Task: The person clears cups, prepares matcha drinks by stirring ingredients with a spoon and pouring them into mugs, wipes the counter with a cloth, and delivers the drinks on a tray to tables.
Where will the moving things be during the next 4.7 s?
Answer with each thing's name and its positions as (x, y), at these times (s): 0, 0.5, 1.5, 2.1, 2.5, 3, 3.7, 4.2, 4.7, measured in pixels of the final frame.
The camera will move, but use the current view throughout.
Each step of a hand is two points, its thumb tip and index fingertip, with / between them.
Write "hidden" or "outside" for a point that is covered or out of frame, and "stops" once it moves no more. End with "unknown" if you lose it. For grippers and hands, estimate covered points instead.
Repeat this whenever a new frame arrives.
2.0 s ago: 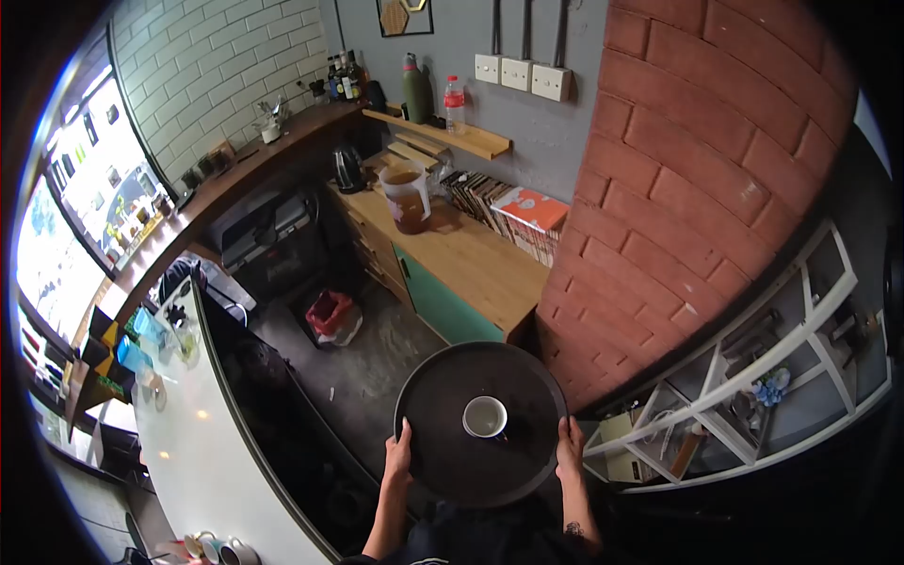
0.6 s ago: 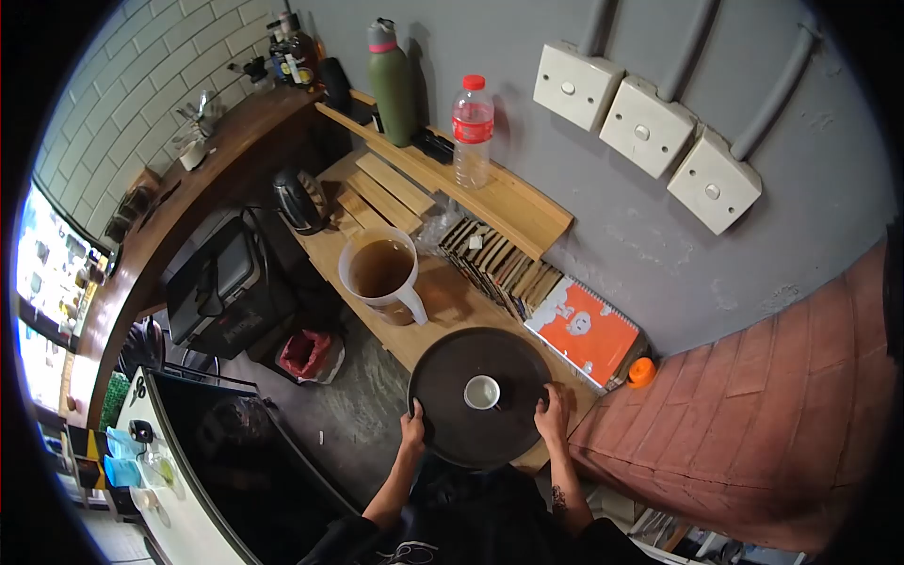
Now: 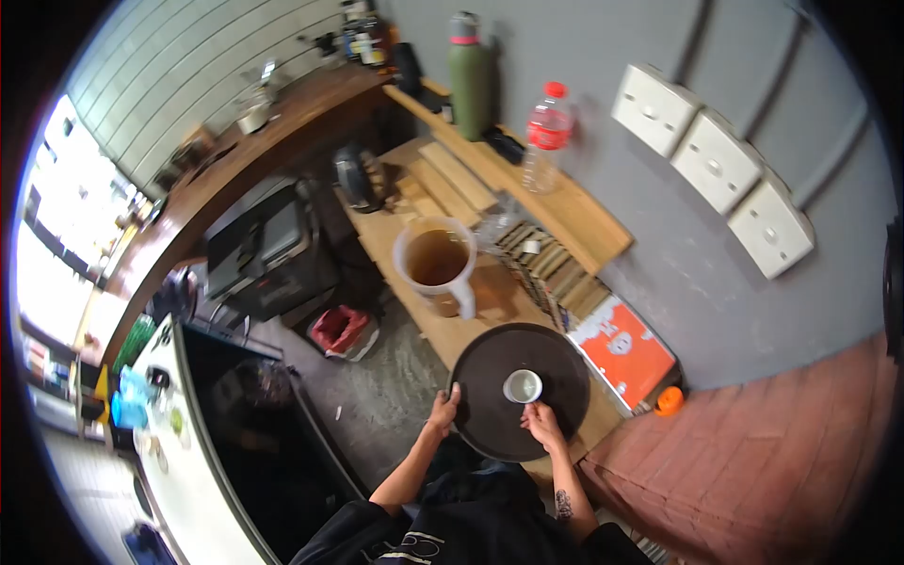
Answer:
white mug with gold handle: (523, 387) (489, 383) (209, 538) (196, 540) (199, 555) outside outside outside outside
left hand: (457, 384)/(454, 391) (366, 419)/(374, 419) (218, 539)/(207, 540) (198, 530)/(199, 546) (201, 543)/(206, 564) outside outside outside outside
right hand: (527, 404)/(524, 410) (494, 397)/(499, 410) (234, 534)/(235, 522) (212, 529)/(217, 523) (213, 538)/(217, 536) (223, 563)/(229, 563) outside outside outside

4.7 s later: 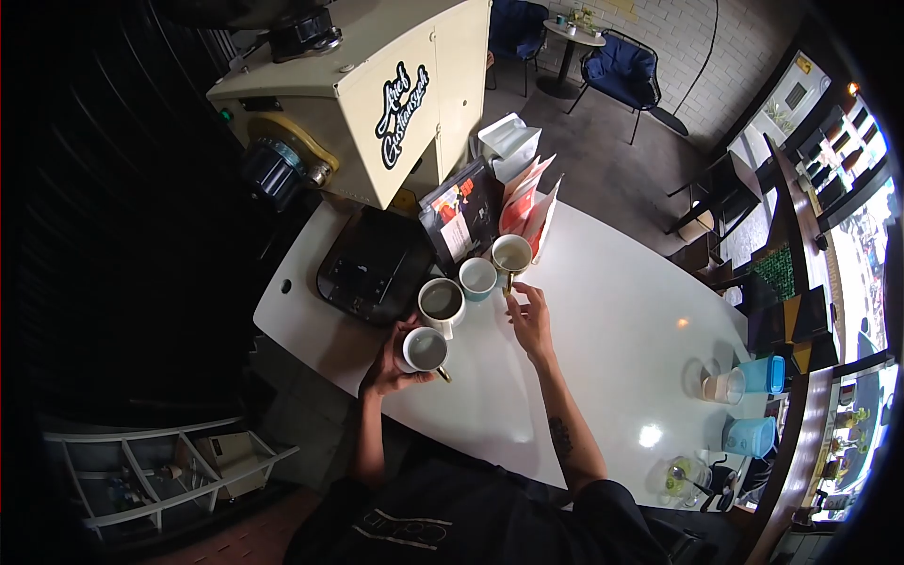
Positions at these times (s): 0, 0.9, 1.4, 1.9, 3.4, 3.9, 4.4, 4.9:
white mug with gold handle: (424, 350) (445, 332) (452, 322) (446, 312) (469, 328) stops
cream-white mug with gold handle: (511, 257) (535, 274) (545, 294) (561, 328) (677, 442) (685, 459) (691, 457) (693, 457)
left hand: (436, 379)/(418, 326) (458, 360)/(443, 312) (469, 346)/(452, 301) (470, 343)/(435, 289) (669, 462)/(687, 428) (676, 478)/(694, 444) stops
right hand: (509, 296)/(514, 285) (537, 306)/(535, 305) (552, 328)/(550, 325) (564, 362)/(561, 359) (685, 520)/(682, 519) (705, 497)/(712, 496) (710, 489)/(713, 491) (712, 492)/(713, 493)

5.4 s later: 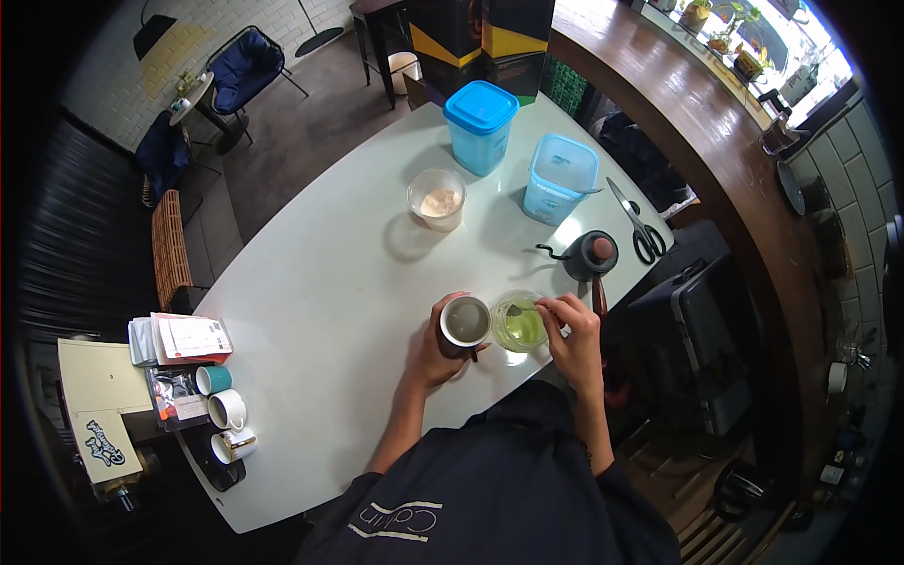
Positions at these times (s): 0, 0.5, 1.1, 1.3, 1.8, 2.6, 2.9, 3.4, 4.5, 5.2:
clear glass pitcher: (520, 322) (520, 322) (520, 322) (520, 322) (520, 322) (523, 321) (523, 320) (538, 299) (472, 287) (478, 272)
metal spoon: (524, 309) (542, 322) (543, 325) (543, 328) (534, 331) (532, 329) (531, 329) (551, 314) (447, 320) hidden
right hand: (544, 310)/(543, 301) (553, 317)/(551, 310) (553, 321)/(552, 315) (554, 323)/(554, 314) (554, 319)/(561, 298) (546, 314)/(558, 331) (546, 314)/(557, 329) (559, 297)/(584, 306) (469, 313)/(460, 294) (463, 329)/(446, 318)

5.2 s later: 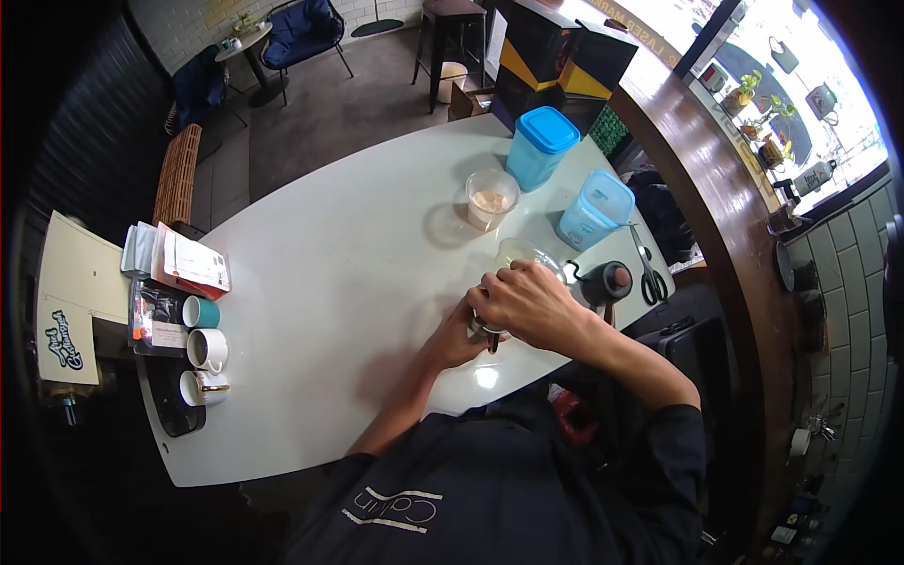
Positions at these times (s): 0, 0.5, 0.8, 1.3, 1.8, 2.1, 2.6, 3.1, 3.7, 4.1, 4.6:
cream-white mug with gold handle: (487, 321) (483, 307) (482, 312) (488, 313) (492, 313) (492, 312) (494, 312) (489, 312) (428, 319) stops
clear glass pitcher: (525, 266) (519, 272) (510, 282) (507, 288) (519, 285) (531, 282) (549, 265) (549, 287) (514, 282) (506, 267) (500, 256)
metal spoon: hidden hidden hidden hidden hidden hidden (545, 307) (560, 298) (522, 291) (516, 275) (505, 249)
left hand: (502, 343)/(492, 300) (493, 339)/(485, 288) (493, 336)/(490, 294) (498, 336)/(494, 294) (502, 337)/(495, 284) (503, 338)/(492, 283) (505, 339)/(493, 284) (502, 342)/(489, 288) (454, 343)/(430, 294) (461, 340)/(432, 292) (449, 339)/(436, 289)
right hand: (504, 312)/(494, 296) (496, 328)/(494, 320) (489, 341)/(491, 336) (507, 341)/(506, 342) (527, 336)/(530, 341) (537, 335)/(542, 340) (545, 322)/(558, 318) (570, 281)/(589, 292) (537, 280)/(549, 294) (530, 263)/(540, 282) (519, 257)/(528, 272)

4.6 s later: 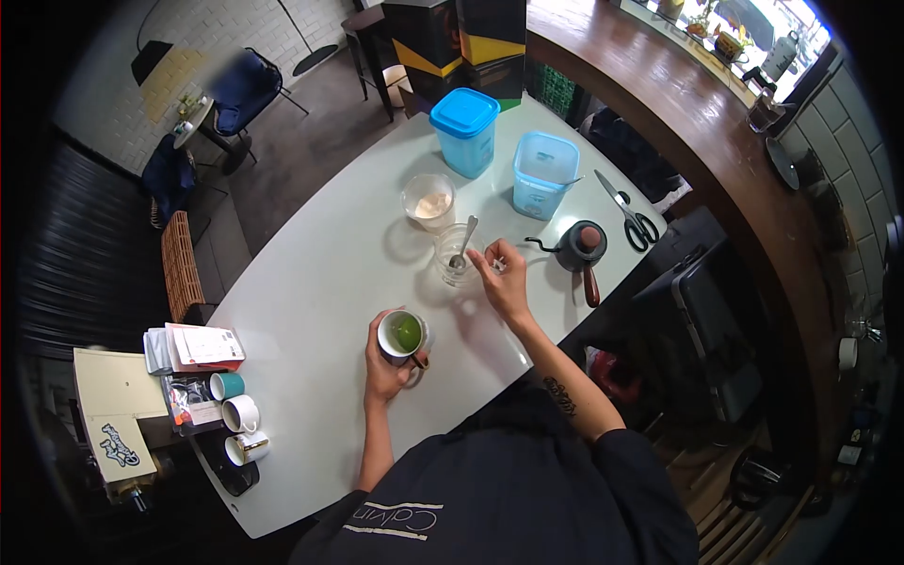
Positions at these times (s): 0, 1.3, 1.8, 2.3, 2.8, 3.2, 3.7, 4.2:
dark gray and olive cloth: hidden (729, 359) (729, 359) (734, 388) (606, 402) (528, 380) (513, 354) (507, 342)
left hand: (422, 353)/(395, 312) (635, 432)/(639, 428) (665, 394)/(663, 388) (668, 393)/(666, 385) (575, 399)/(575, 383) (493, 396)/(490, 381) (469, 383)/(468, 370) (439, 394)/(440, 382)
right hand: (470, 253)/(486, 264) (690, 425)/(693, 417) (706, 374)/(702, 378) (744, 394)/(745, 397) (622, 391)/(628, 404) (516, 385)/(518, 372) (492, 352)/(493, 313) (472, 335)/(479, 294)

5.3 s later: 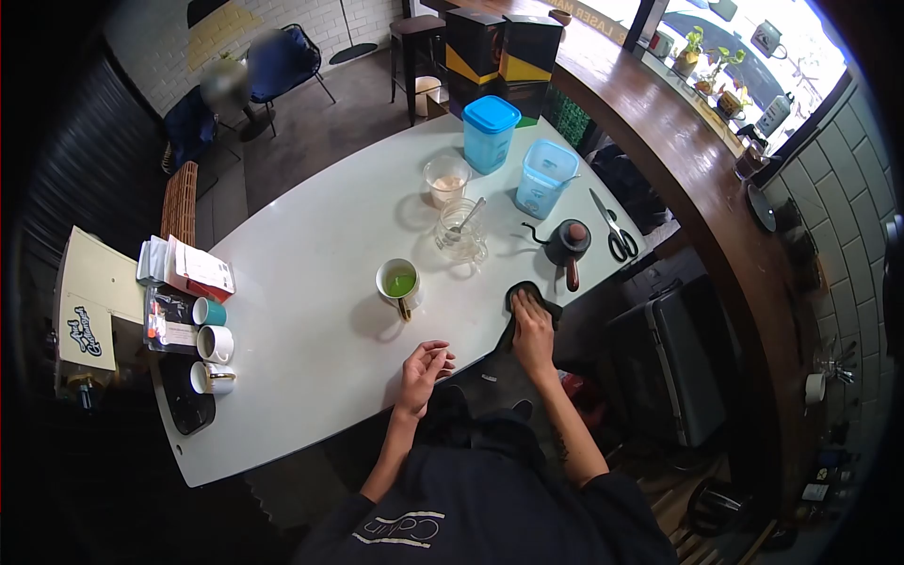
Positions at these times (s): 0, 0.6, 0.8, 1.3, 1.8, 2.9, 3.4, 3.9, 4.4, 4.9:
cream-white mug with gold handle: (398, 282) (398, 282) (398, 282) (398, 282) (398, 282) (409, 289) (404, 323) (370, 538) outside outside
dark gray and olive cloth: (527, 315) (573, 394) (660, 410) (701, 390) (697, 403) stops
left hand: (444, 353)/(447, 345) (532, 354)/(534, 346) (587, 357)/(589, 351) (627, 374)/(627, 368) (559, 380)/(559, 378) (395, 465)/(400, 456) (442, 500)/(439, 487) outside outside outside
right hand: (519, 316)/(517, 296) (621, 387)/(621, 376) (704, 399)/(707, 391) (685, 395)/(697, 386) (600, 367)/(594, 361) (417, 324)/(413, 320) (422, 345)/(437, 352) (394, 541)/(406, 539) outside outside

